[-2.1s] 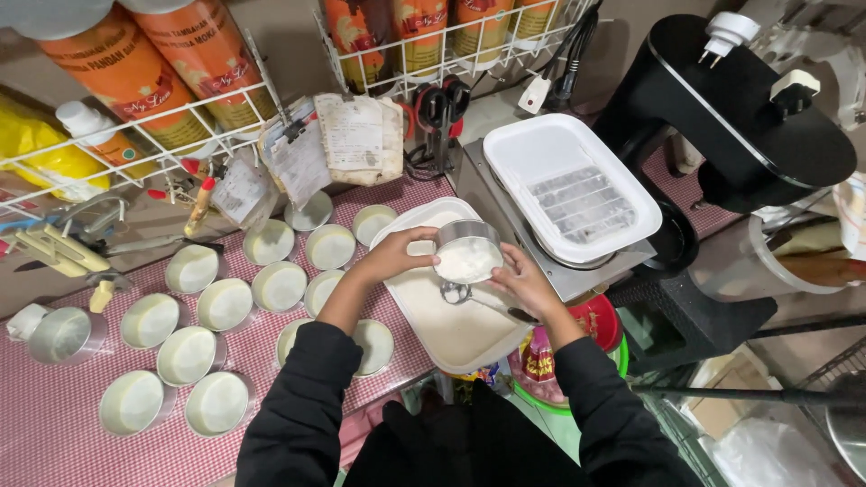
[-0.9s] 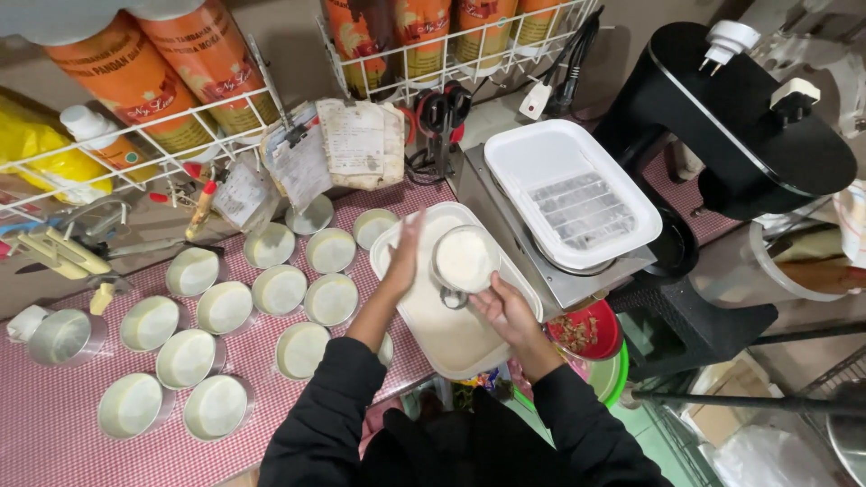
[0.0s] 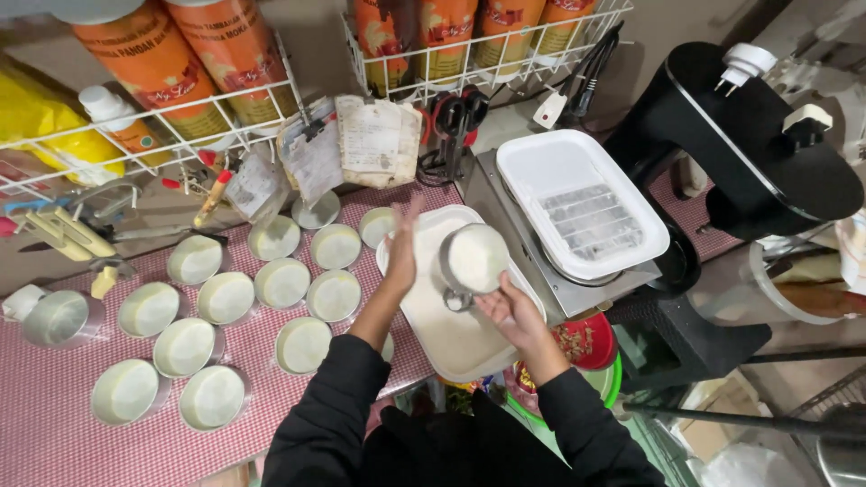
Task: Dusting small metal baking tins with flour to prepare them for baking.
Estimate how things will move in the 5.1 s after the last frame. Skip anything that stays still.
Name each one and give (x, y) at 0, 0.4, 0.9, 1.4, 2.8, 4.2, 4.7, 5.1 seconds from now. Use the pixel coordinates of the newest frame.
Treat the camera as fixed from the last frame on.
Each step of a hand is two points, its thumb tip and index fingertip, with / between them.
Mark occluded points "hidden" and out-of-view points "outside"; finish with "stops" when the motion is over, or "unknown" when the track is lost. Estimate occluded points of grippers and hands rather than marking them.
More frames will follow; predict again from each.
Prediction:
small round metal baking tin: (475, 258) (464, 262) (465, 253) (470, 253) (470, 244) (136, 448) (153, 443) (152, 451)
left hand: (411, 216)/(419, 195) (406, 222)/(423, 203) (385, 221)/(412, 209) (388, 226)/(392, 222) (239, 281)/(256, 243) outside outside outside
right hand: (502, 269)/(484, 272) (496, 270)/(477, 275) (482, 281)/(492, 247) (488, 282)/(494, 249) (498, 257)/(498, 254) outside/(137, 428) (134, 485)/(158, 425) outside/(148, 437)

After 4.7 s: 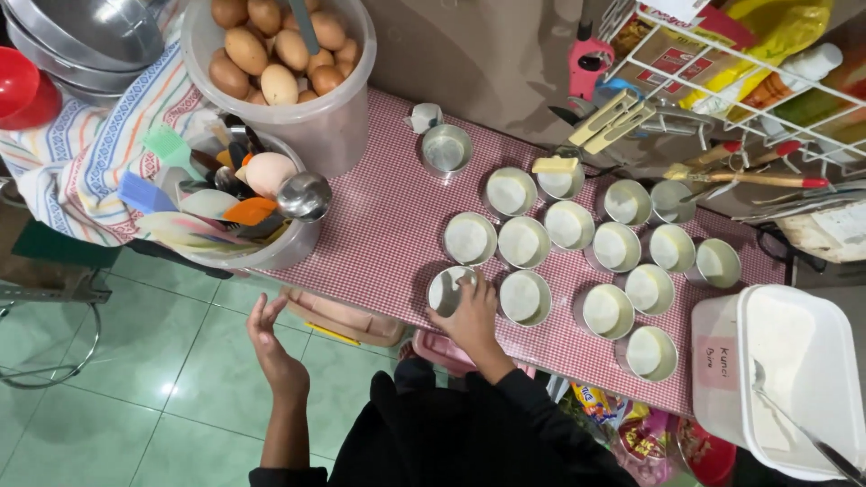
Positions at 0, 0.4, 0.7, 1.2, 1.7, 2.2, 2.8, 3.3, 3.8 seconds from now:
small round metal baking tin: (453, 291) (451, 296) (448, 298) (443, 299) (707, 339) (847, 397) (834, 398) (784, 427) (783, 433)
left hand: (263, 335)/(263, 298) (311, 310)/(321, 282) (369, 291)/(380, 280) (404, 282)/(418, 277) (664, 326)/(683, 319) (844, 290)/(805, 277) (846, 333)/(814, 322) (759, 293)/(762, 279) (703, 290)/(713, 272)
right hand: (427, 310)/(462, 280) (427, 318)/(456, 285) (425, 323)/(451, 283) (474, 304)/(478, 288) (725, 386)/(758, 360) (862, 442)/outside (855, 445)/outside (794, 465)/(826, 446) (800, 475)/(819, 453)

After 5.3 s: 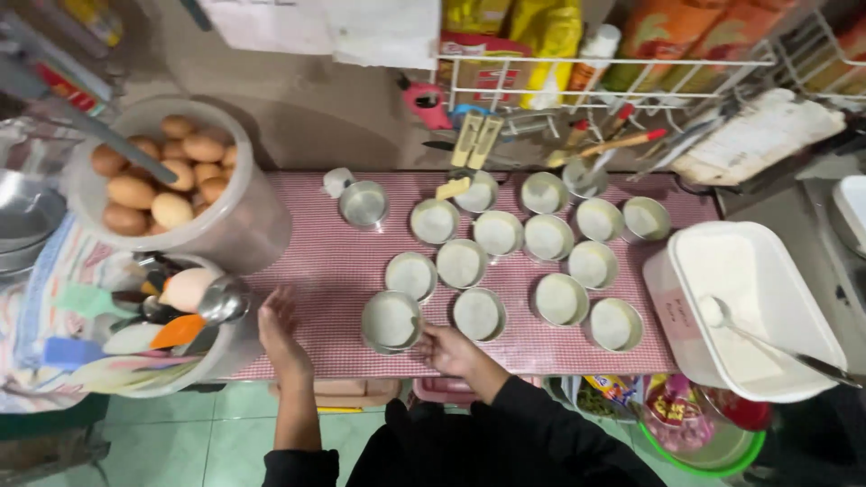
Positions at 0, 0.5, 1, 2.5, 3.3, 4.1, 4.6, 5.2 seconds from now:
small round metal baking tin: (391, 322) (359, 275) (363, 287) stops
small round metal baking tin: (363, 204) (363, 204) (363, 204) (448, 278) (741, 300) (740, 311) (750, 303) (760, 310)
metal spoon with black handle: (777, 348) (777, 348) (777, 348) (760, 358) outside outside stops
left hand: (261, 308)/(279, 288) (351, 234)/(357, 236) (349, 223)/(352, 240) (432, 312)/(416, 295) (722, 299)/(683, 288) (714, 311)/(677, 299) (701, 289)/(665, 281) (749, 310)/(720, 283)
right hand: (417, 317)/(418, 330) (425, 324)/(410, 323) (693, 411)/(669, 387) (750, 386)/(754, 377) (857, 389)/(858, 372) (779, 330)/(764, 313) (773, 330)/(767, 318) (781, 329)/(783, 304)

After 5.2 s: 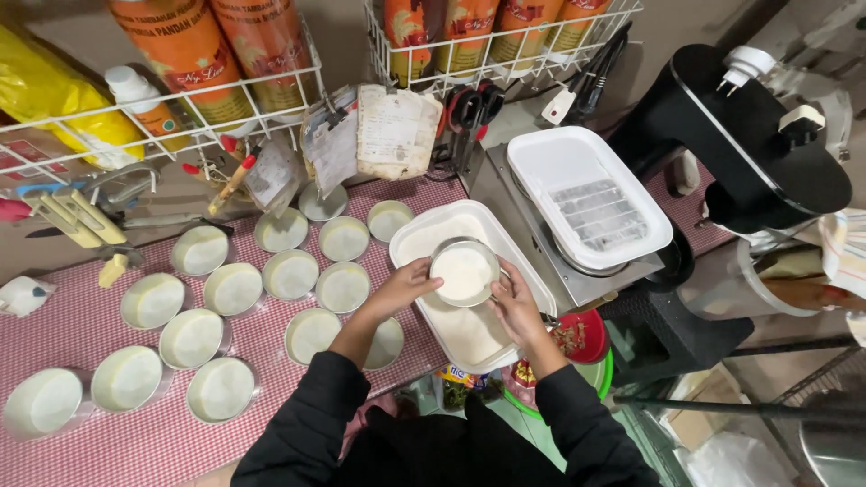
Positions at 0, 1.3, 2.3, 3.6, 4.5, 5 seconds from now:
small round metal baking tin: (464, 272) (477, 264) (479, 262) (483, 267) (490, 250) (473, 258)
left hand: (443, 278)/(433, 257) (449, 269)/(452, 239) (451, 262)/(456, 241) (463, 269)/(466, 245) (424, 201)/(433, 181) (423, 219)/(444, 202)
right hand: (495, 281)/(498, 256) (492, 285)/(496, 262) (498, 282)/(499, 263) (495, 292)/(510, 253) (511, 266)/(500, 264) (506, 268)/(495, 270)

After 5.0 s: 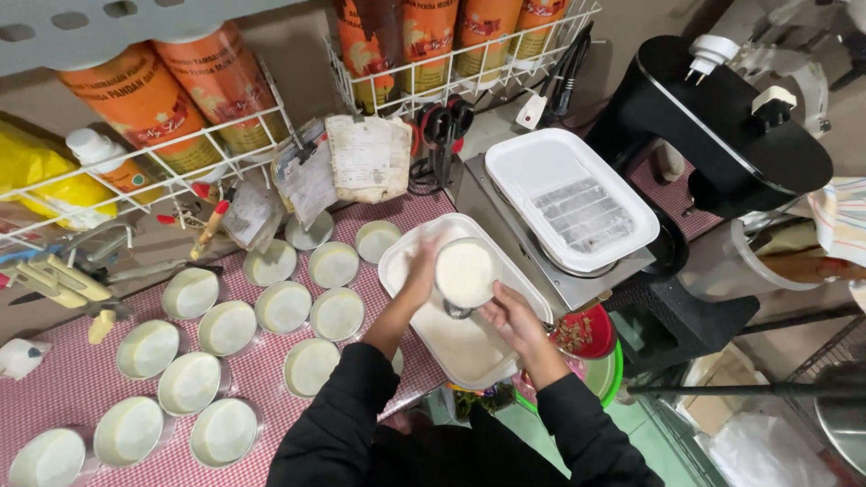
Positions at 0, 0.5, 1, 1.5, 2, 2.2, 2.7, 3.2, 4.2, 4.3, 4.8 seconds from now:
small round metal baking tin: (467, 272) (475, 270) (479, 272) (475, 272) (476, 269) (482, 260) (506, 254) (309, 377) (171, 463) stops
left hand: (411, 240)/(431, 220) (426, 243)/(444, 225) (439, 235)/(433, 239) (441, 249)/(434, 238) (427, 241)/(417, 232) (437, 256)/(437, 244) (182, 478)/(188, 464) (187, 430)/(234, 410) outside outside outside
right hand: (501, 279)/(490, 282) (498, 280)/(501, 267) (492, 302)/(499, 267) (494, 302)/(501, 268) (491, 295)/(506, 261) (496, 292)/(514, 259) (523, 272)/(532, 267) (337, 382)/(342, 384) outside/(164, 445) outside/(177, 441) outside/(178, 443)

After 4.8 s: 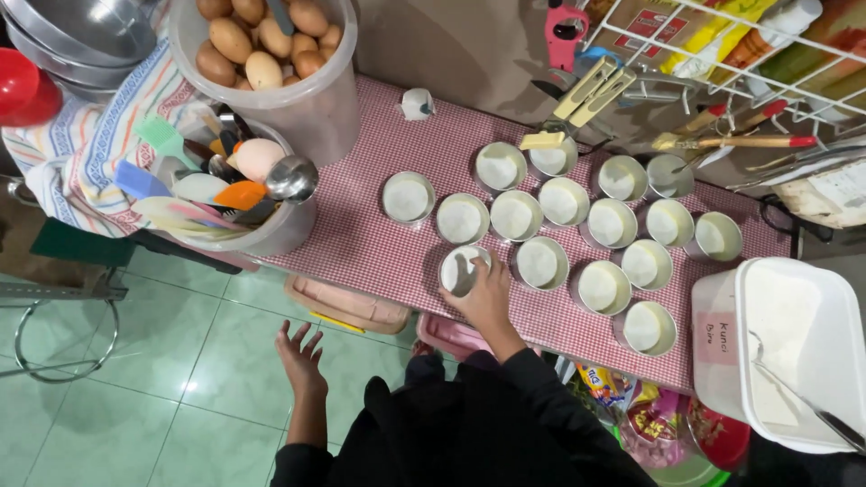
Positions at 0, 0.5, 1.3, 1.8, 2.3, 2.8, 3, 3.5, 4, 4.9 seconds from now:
small round metal baking tin: (464, 271) (467, 281) (552, 288) outside outside outside outside (859, 365) (854, 378) (803, 417)
left hand: (279, 338)/(289, 324) (368, 294)/(377, 288) (525, 269)/(535, 256) (812, 269)/(793, 251) outside/(837, 288) (856, 291)/(813, 275) (865, 294)/(827, 283) outside/(830, 291) (802, 249)/(768, 241) (644, 274)/(628, 239)
right hand: (442, 296)/(475, 264) (440, 301)/(472, 264) (572, 314)/(586, 292) outside outside outside outside (863, 405)/outside outside (804, 459)/(821, 443)

